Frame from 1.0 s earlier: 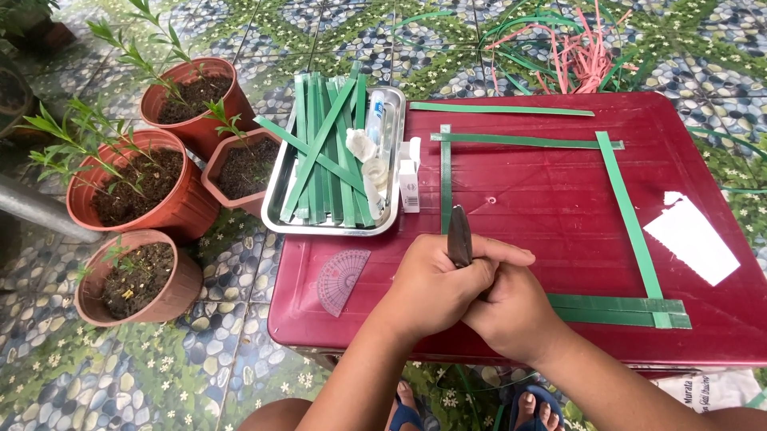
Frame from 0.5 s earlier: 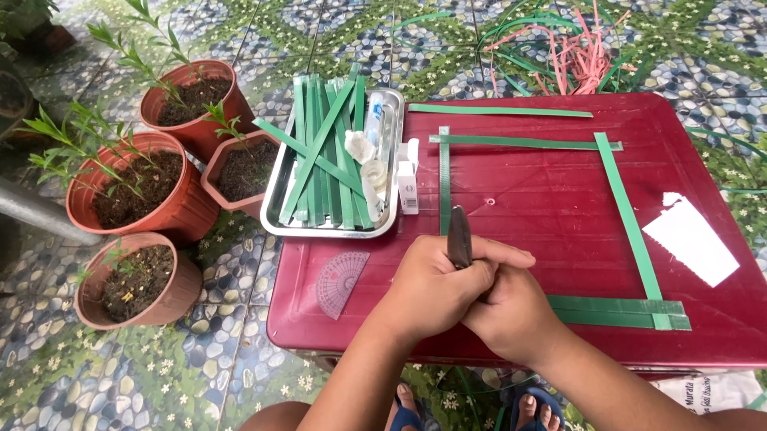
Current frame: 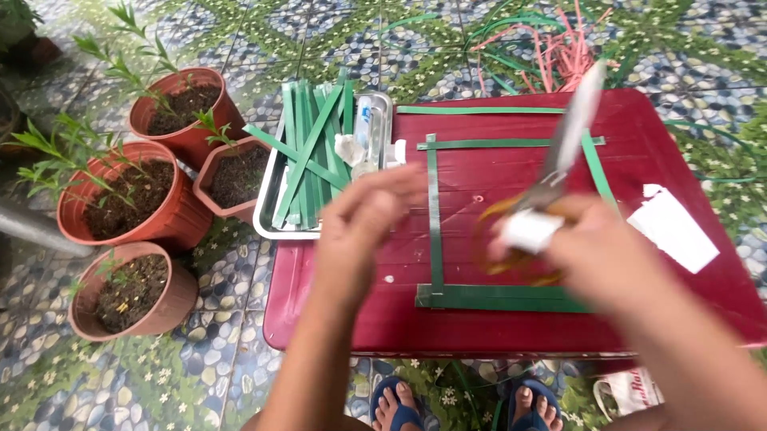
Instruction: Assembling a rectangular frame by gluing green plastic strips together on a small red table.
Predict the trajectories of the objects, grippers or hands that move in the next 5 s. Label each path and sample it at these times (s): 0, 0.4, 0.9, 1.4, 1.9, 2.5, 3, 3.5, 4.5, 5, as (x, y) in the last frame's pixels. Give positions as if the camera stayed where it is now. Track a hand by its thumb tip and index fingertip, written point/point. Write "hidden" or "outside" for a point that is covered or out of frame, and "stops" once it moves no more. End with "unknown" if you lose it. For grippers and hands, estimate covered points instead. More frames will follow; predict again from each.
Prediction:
yellow-handled scissors: (545, 192) (749, 202) (685, 203) (672, 199) (666, 203) stops
rectangular green strip frame: (527, 298) (527, 298) (527, 298) (527, 298) (582, 300) (609, 245) (602, 248) (598, 246) (598, 240) (607, 225)
left hand: (406, 204)/(420, 176) (411, 208)/(422, 213) (425, 243)/(414, 240) (446, 268)/(420, 251) (442, 244)/(434, 242) (440, 222)/(447, 224) (441, 227)/(448, 217) (454, 238)/(451, 222) (467, 245)/(461, 244) (431, 244)/(432, 233)
right hand: (521, 255)/(501, 231) (712, 217)/(732, 227) (668, 234)/(690, 244) (621, 235)/(626, 232) (659, 213)/(645, 214) (756, 176)/(750, 176) (730, 172)/(721, 169) (726, 171)/(718, 168) (742, 161)/(737, 161) outside

